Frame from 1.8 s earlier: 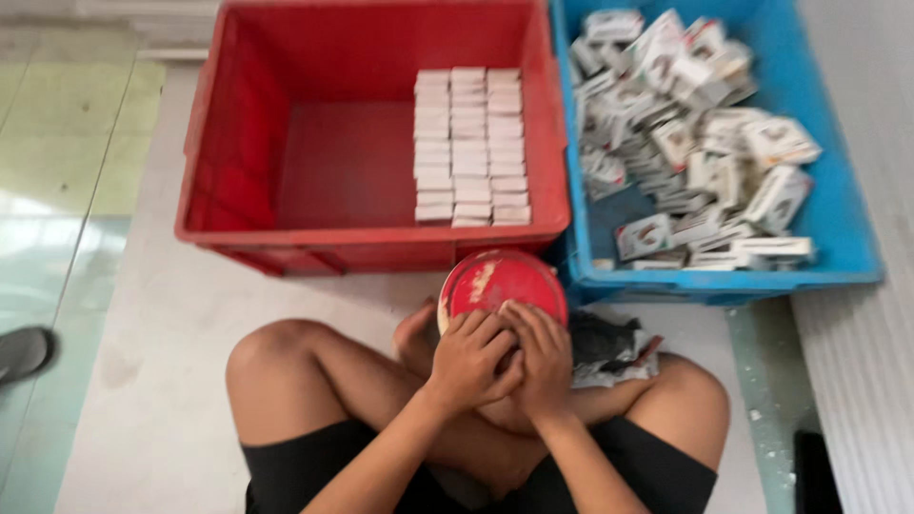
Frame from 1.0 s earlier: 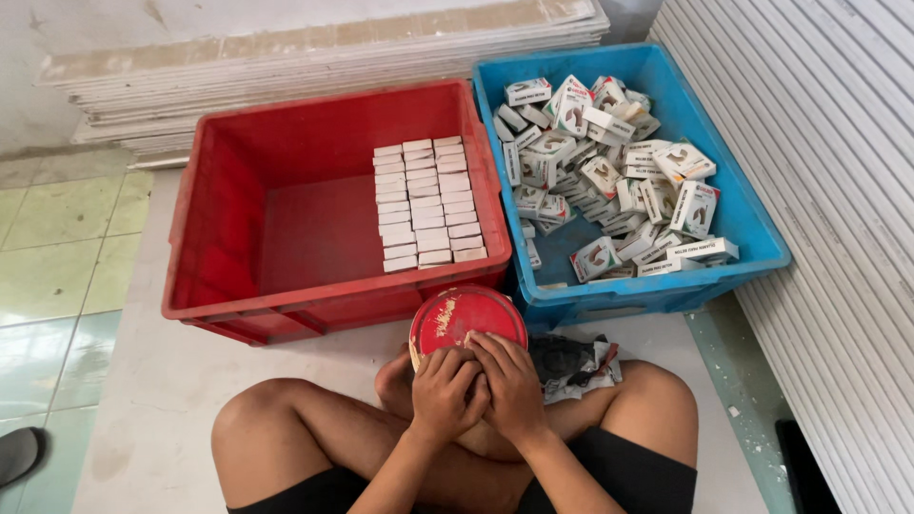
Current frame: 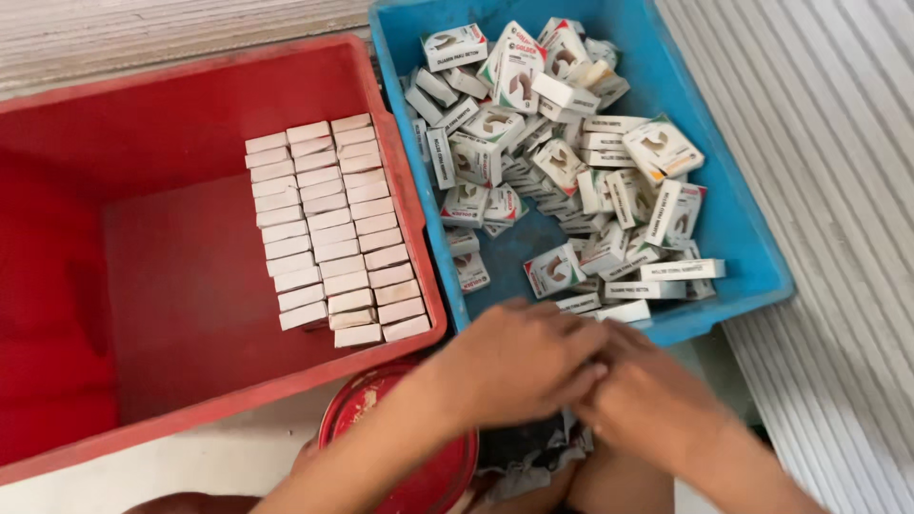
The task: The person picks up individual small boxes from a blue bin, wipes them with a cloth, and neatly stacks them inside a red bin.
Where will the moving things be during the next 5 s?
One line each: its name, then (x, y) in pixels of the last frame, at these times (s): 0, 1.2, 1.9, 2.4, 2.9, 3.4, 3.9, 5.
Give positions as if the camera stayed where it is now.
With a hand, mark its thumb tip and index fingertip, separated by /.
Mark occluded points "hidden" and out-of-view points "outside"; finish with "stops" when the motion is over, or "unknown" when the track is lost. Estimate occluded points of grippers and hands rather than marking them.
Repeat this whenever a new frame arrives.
small white printed cardboard box: (553, 270) (553, 271) (534, 243) (541, 235) (544, 204) (555, 256) (432, 481) (411, 469)
gray and white cloth rag: (528, 450) (528, 450) (528, 450) (528, 450) (528, 450) (528, 450) (528, 450) (538, 425)
left hand: (600, 370)/(589, 347) (547, 263)/(518, 258) (519, 277)/(514, 219) (520, 260)/(523, 214) (513, 237)/(532, 182) (534, 306)/(549, 209) outside/(418, 436) outside/(397, 430)
right hand: (578, 412)/(573, 386) (542, 252)/(527, 227) (559, 276)/(538, 204) (556, 272)/(551, 211) (556, 247)/(546, 170) (564, 314)/(563, 202) outside/(444, 412) (467, 495)/(477, 488)

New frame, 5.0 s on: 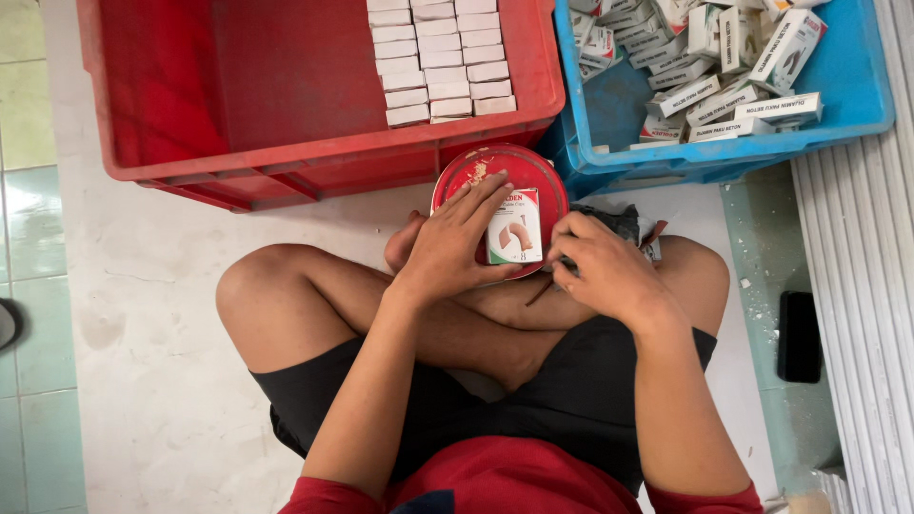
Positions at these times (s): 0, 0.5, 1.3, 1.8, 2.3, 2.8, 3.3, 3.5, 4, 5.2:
small white printed cardboard box: (514, 228) (514, 227) (507, 223) (507, 232) (505, 214) (497, 233) (486, 231) (486, 233) (497, 215) (505, 229)
gray and white cloth rag: (614, 233) (608, 229) (571, 236) (576, 215) (557, 224) (567, 199) (563, 233) (552, 234) (550, 235) (573, 231)
left hand: (518, 271)/(510, 189) (517, 272)/(509, 189) (494, 276)/(501, 191) (504, 276)/(501, 190) (500, 275)/(493, 180) (505, 271)/(487, 175) (510, 270)/(480, 187) (510, 276)/(482, 182) (508, 265)/(488, 179) (513, 277)/(499, 192)
right hand: (551, 266)/(559, 265) (569, 278)/(560, 261) (517, 303)/(518, 242) (547, 266)/(520, 204) (555, 284)/(500, 249) (528, 241)/(485, 199) (576, 249)/(537, 204) (574, 277)/(526, 239) (549, 291)/(498, 271) (603, 250)/(557, 205)

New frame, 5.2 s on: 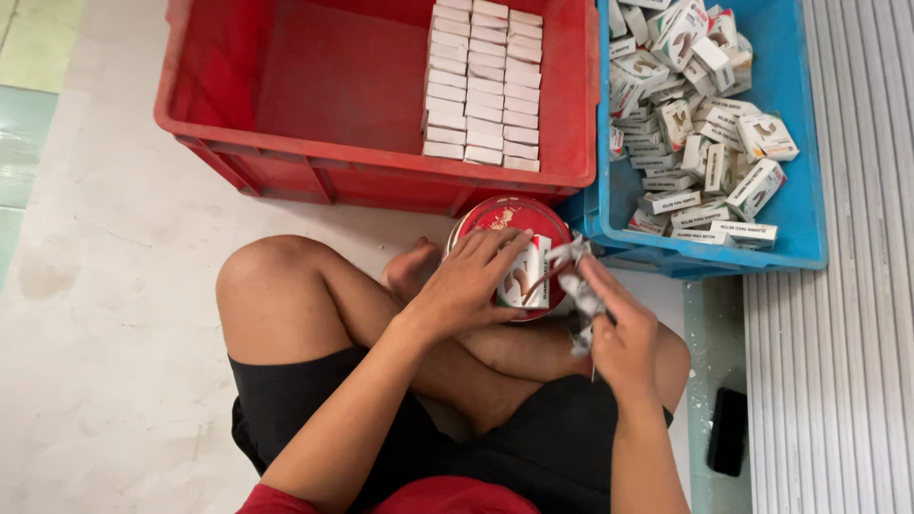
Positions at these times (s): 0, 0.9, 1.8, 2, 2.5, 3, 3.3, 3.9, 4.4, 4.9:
small white printed cardboard box: (526, 273) (535, 276) (522, 281) (523, 283) (521, 269) (521, 263) (527, 287) (523, 277) (521, 252) (514, 255)
gray and white cloth rag: (577, 290) (558, 258) (567, 253) (566, 253) (568, 281) (562, 277) (573, 254) (564, 266) (582, 287) (557, 271)
left hand: (522, 319)/(530, 239) (523, 319)/(537, 240) (516, 322)/(527, 236) (516, 322)/(527, 237) (526, 313)/(521, 235) (525, 310)/(532, 236) (528, 312)/(535, 234) (519, 293)/(538, 221) (525, 266)/(511, 205) (521, 285)/(508, 239)
right hand: (609, 312)/(580, 263) (568, 270)/(544, 223) (547, 290)/(518, 245) (550, 281)/(523, 243) (589, 306)/(571, 258) (566, 326)/(520, 294) (556, 280)/(519, 248) (570, 289)/(533, 251) (600, 310)/(595, 258) (524, 320)/(498, 268)

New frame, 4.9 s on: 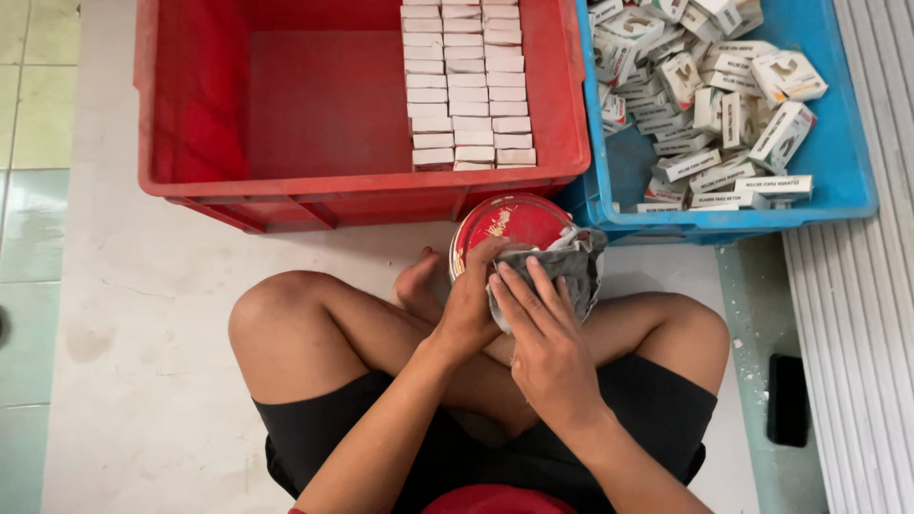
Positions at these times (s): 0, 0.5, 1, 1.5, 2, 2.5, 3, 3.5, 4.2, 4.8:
small white printed cardboard box: (511, 260) (526, 283) (529, 270) (537, 281) (543, 265) (534, 268) (526, 270) (551, 279) (541, 259) (536, 242)
gray and white cloth rag: (554, 274) (600, 279) (600, 276) (605, 278) (586, 279) (568, 260) (572, 252) (645, 259) (616, 263) (616, 263)
left hand: (523, 291)/(502, 244) (529, 301)/(522, 262) (515, 295)/(550, 282) (536, 290)/(551, 263) (525, 283)/(533, 252) (504, 281)/(508, 240) (531, 281)/(532, 243) (524, 284)/(538, 268) (516, 279)/(539, 273) (517, 283)/(533, 247)
right hand: (528, 329)/(491, 281) (572, 309)/(549, 267) (575, 313)/(548, 299) (575, 315)/(550, 270) (615, 308)/(590, 252) (538, 348)/(509, 273) (580, 296)/(549, 255) (639, 318)/(619, 261) (586, 289)/(563, 250) (536, 276)/(542, 249)

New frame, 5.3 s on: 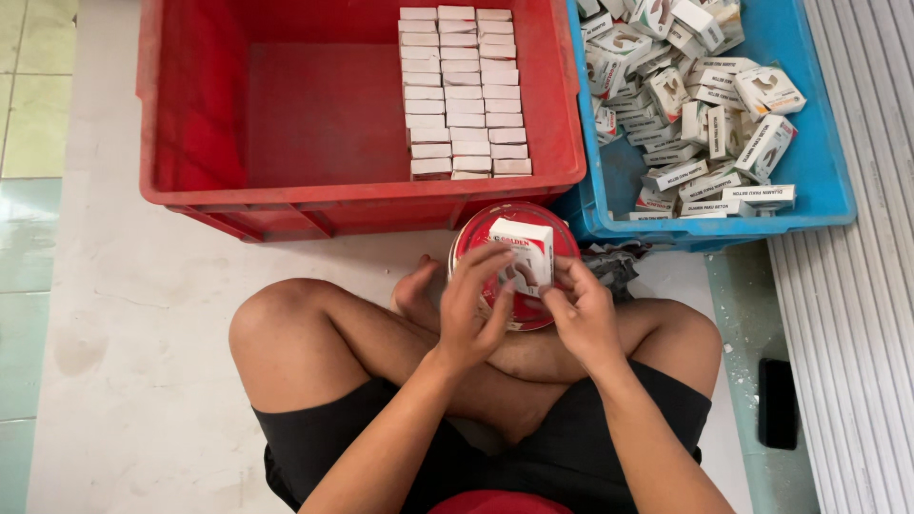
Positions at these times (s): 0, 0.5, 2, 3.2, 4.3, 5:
small white printed cardboard box: (523, 256) (532, 266) (550, 241) (559, 243) (561, 259) (566, 260)
left hand: (509, 283)/(512, 251) (525, 279)/(524, 258) (539, 252)/(534, 227) (560, 237)/(556, 199) (569, 267)/(538, 246) (528, 259)/(536, 264)
right hand: (540, 286)/(536, 261) (542, 290)/(544, 252) (547, 256)/(584, 195) (545, 265)/(555, 239) (562, 262)/(580, 264) (607, 253)/(597, 274)

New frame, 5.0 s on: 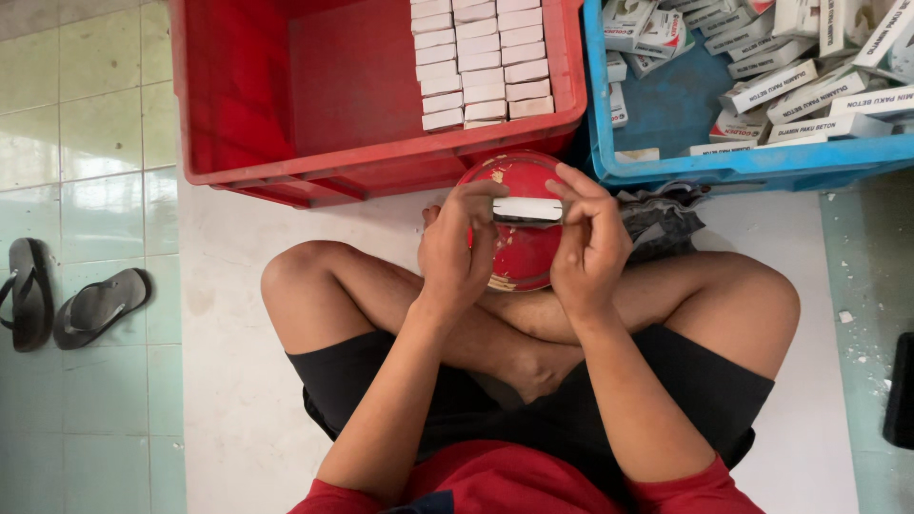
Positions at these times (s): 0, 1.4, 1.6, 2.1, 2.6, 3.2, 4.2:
left hand: (485, 212)/(487, 218) (488, 206)/(499, 185) (499, 202)/(496, 184) (509, 217)/(502, 209) (501, 218)/(502, 211) (498, 204)/(493, 216) (505, 210)/(503, 207)
right hand: (580, 201)/(568, 226) (554, 203)/(535, 183) (553, 204)/(536, 179) (552, 206)/(537, 176) (550, 211)/(534, 179) (548, 211)/(536, 180) (541, 199)/(544, 200)

